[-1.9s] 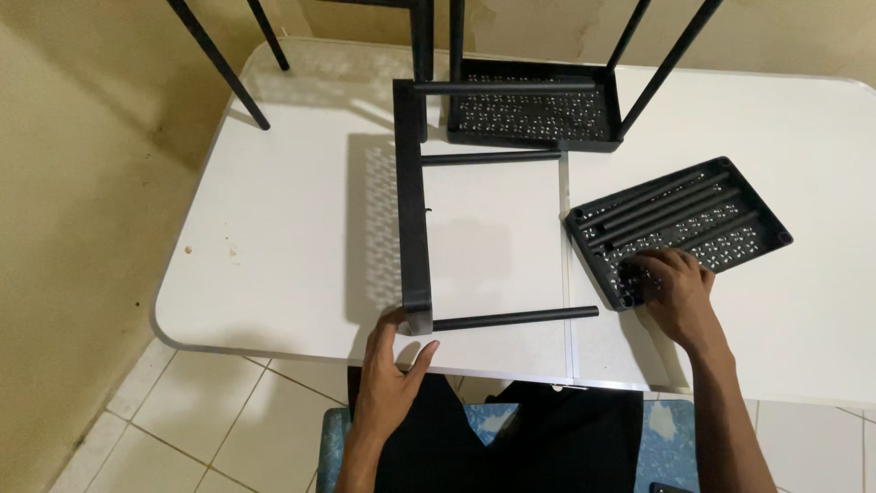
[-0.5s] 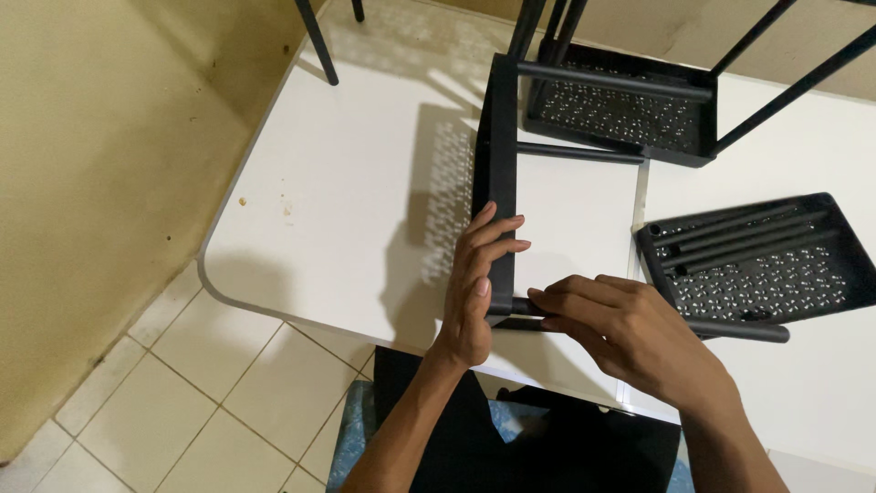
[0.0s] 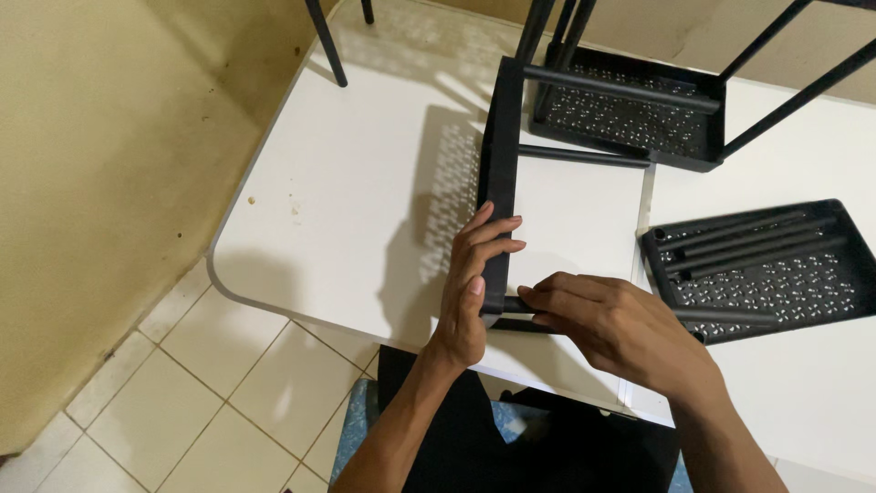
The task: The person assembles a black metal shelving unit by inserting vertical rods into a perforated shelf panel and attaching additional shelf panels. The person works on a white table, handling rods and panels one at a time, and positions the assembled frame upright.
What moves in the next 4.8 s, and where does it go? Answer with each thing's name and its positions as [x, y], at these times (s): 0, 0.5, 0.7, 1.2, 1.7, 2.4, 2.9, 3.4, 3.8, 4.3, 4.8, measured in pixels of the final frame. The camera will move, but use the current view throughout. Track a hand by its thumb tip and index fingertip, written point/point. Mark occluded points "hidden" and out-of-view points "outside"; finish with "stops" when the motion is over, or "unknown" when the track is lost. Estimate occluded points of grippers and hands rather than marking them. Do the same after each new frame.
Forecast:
black perforated shelf panel with rods: [500, 185] [497, 195] [495, 194] [502, 191] [492, 206] [504, 213] [506, 206] [506, 206] [501, 189] [507, 190] [500, 198]
black rod: [641, 312] [650, 357] [652, 348] [642, 320] [689, 368] [753, 372] [673, 384] [681, 356] [669, 332] [658, 318] [678, 351]
left hand: [478, 274]/[524, 249] [487, 281]/[527, 254] [486, 285]/[527, 259] [492, 284]/[530, 263] [500, 304]/[520, 263] [529, 378]/[499, 319] [571, 403]/[561, 364] [482, 319]/[470, 284] [523, 287]/[532, 215] [525, 283]/[537, 220] [522, 281]/[535, 236]
right hand: [539, 327]/[518, 294] [560, 331]/[551, 299] [586, 327]/[565, 296] [585, 320]/[569, 295] [618, 331]/[608, 350] [812, 348]/[765, 353] [701, 348]/[677, 343] [653, 330]/[636, 318] [629, 326]/[617, 314] [614, 328]/[609, 315] [601, 330]/[598, 317]

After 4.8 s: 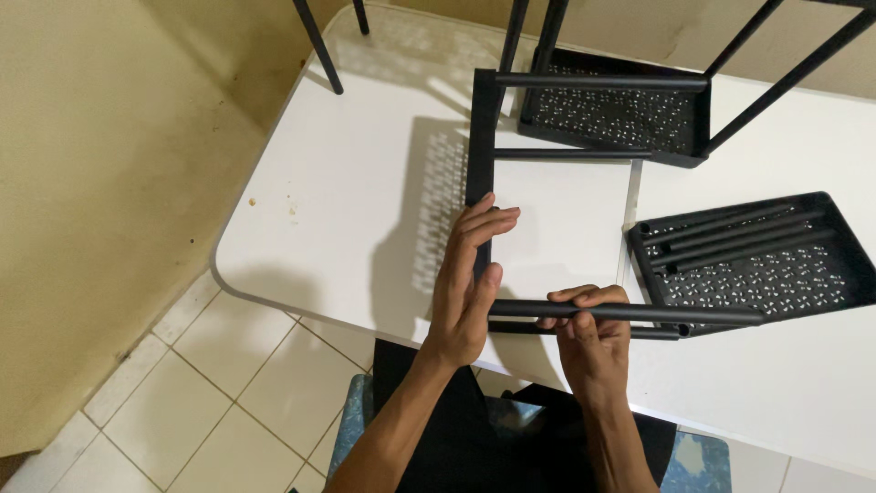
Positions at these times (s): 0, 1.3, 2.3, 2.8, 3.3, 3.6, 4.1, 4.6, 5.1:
black perforated shelf panel with rods: [480, 189] [477, 202] [439, 188] [483, 180] [457, 168] [469, 151] [475, 165] [497, 176] [500, 184]
black rod: [626, 312] [648, 332] [684, 225] [684, 225] [685, 222] [684, 212] [693, 207] [697, 200] [694, 206]
left hand: [500, 264]/[513, 223] [507, 296]/[497, 276] [465, 325]/[452, 317] [473, 316]/[466, 302] [503, 201]/[536, 163] [496, 201]/[547, 189] [486, 195]/[532, 175] [517, 197]/[554, 175] [525, 210]/[554, 170]
right hand: [582, 316]/[581, 304] [650, 318]/[634, 301] [581, 326]/[565, 314] [613, 330]/[596, 287] [603, 231]/[584, 207] [603, 223]/[586, 198] [590, 220]/[573, 200] [624, 209]/[601, 185] [620, 220]/[597, 208]

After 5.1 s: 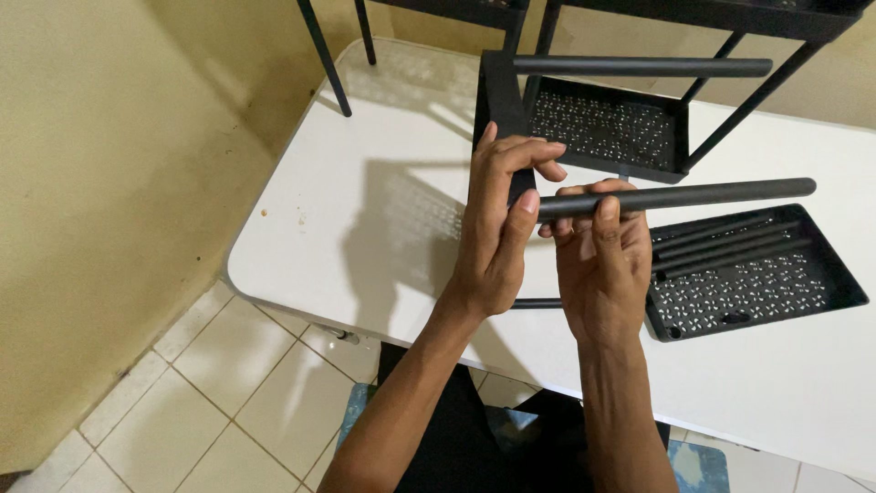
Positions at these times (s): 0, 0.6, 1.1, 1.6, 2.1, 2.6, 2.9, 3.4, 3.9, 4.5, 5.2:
black perforated shelf panel with rods: [506, 175] [498, 171] [498, 182] [474, 253] [484, 260] [516, 202] [547, 190] [549, 180] [583, 178] stops
black rod: [675, 197] [439, 56] stops
left hand: [529, 194]/[552, 161] [522, 269]/[491, 214] [490, 315]/[485, 280] [433, 293]/[399, 262] [417, 320]/[415, 303] [487, 315]/[473, 299] [504, 312]/[502, 296] [505, 301]/[501, 285] [537, 301]/[525, 283] [535, 300]/[525, 281] [521, 83]/[526, 45]
right hand: [611, 205]/[590, 197] [603, 244]/[593, 220] [471, 295]/[490, 257] [499, 354]/[499, 313] [537, 283]/[524, 263] [501, 288]/[520, 248] [520, 320]/[514, 280] [524, 303]/[517, 288] [570, 313]/[572, 287] [707, 298]/[706, 267] [666, 50]/[625, 42]

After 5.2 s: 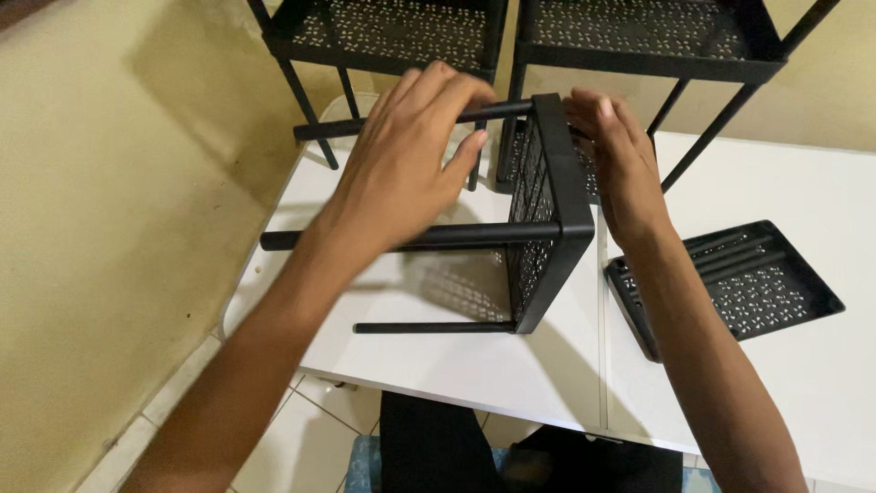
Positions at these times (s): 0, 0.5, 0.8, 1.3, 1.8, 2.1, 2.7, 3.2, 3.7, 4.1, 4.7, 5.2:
black perforated shelf panel with rods: [545, 222] [544, 224] [545, 227] [549, 229] [539, 236] [541, 229] [547, 234] [548, 233] [552, 234] [547, 230] [531, 242] [521, 252]
black rod: [411, 120] [415, 101] [415, 98] [423, 117] [407, 125] [407, 125] [407, 125] [407, 125] [413, 124] [419, 113] [421, 122] [412, 121]
left hand: [474, 141]/[476, 108] [505, 109]/[497, 106] [510, 113]/[500, 111] [511, 125]/[509, 114] [410, 293]/[421, 276] [492, 341]/[478, 311] [496, 345]/[489, 327] [492, 343]/[491, 328] [397, 113]/[439, 96] [419, 60]/[441, 118] [435, 75]/[444, 127] [439, 79]/[456, 121]
right hand: [606, 103]/[573, 95] [555, 97]/[537, 117] [557, 102]/[539, 124] [567, 96]/[531, 128] [577, 243]/[551, 226] [541, 316]/[523, 292] [526, 333]/[516, 327] [529, 331]/[520, 328] [621, 144]/[589, 127] [571, 113]/[545, 111] [570, 132]/[552, 132] [559, 126]/[536, 128]

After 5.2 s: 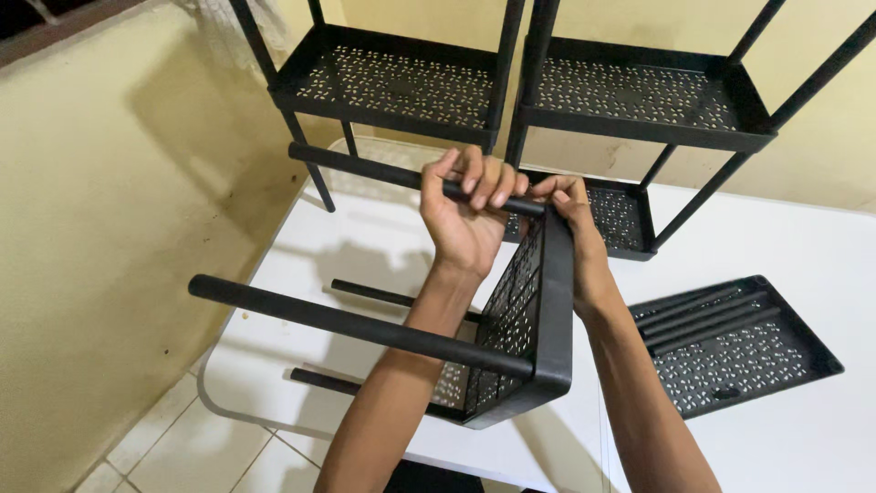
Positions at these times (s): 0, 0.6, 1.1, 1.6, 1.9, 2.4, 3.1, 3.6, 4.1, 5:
black perforated shelf panel with rods: [527, 318] [481, 300] [570, 277] [571, 268] [569, 268] [573, 266] [574, 264] [572, 266] [573, 266] [582, 270]
black rod: [416, 179] [450, 165] stops
black rod: [701, 316] [701, 316] [701, 316] [701, 316] [701, 316] [701, 316] [701, 316] [701, 316] [701, 316] [718, 344]
left hand: [447, 149]/[463, 189] [435, 355]/[456, 327] [520, 386]/[516, 352] [515, 392]/[511, 374] [516, 391]/[513, 373] [522, 391]/[515, 372] [525, 392]/[516, 373] [526, 390]/[518, 371] [530, 389]/[520, 372] [529, 391]/[525, 370]
right hand: [563, 192]/[539, 192] [463, 426]/[496, 349] [528, 393]/[528, 364] [545, 391]/[543, 377] [543, 391]/[539, 388] [548, 389]/[546, 385] [555, 391]/[554, 386] [556, 390]/[551, 384] [602, 385]/[598, 370] [663, 362]/[657, 339]

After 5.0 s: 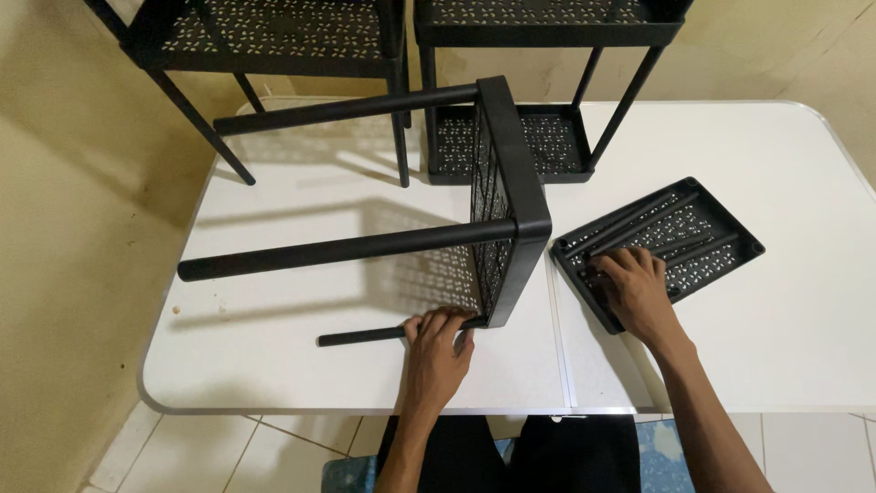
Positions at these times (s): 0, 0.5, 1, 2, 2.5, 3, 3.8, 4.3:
black perforated shelf panel with rods: [508, 205] [505, 207] [489, 217] stops
black rod: [649, 253] [607, 322] [616, 338] [567, 346] [562, 347] [562, 346] stops
left hand: [475, 333]/[468, 314] [462, 335]/[462, 313] [464, 347]/[442, 322] [457, 349]/[448, 334] stops
right hand: [600, 281]/[592, 260] [538, 328]/[526, 305] [555, 318]/[549, 291] [512, 355]/[503, 329] [508, 357]/[498, 335] [507, 355]/[495, 332] [505, 356]/[489, 333] [506, 359]/[485, 338]

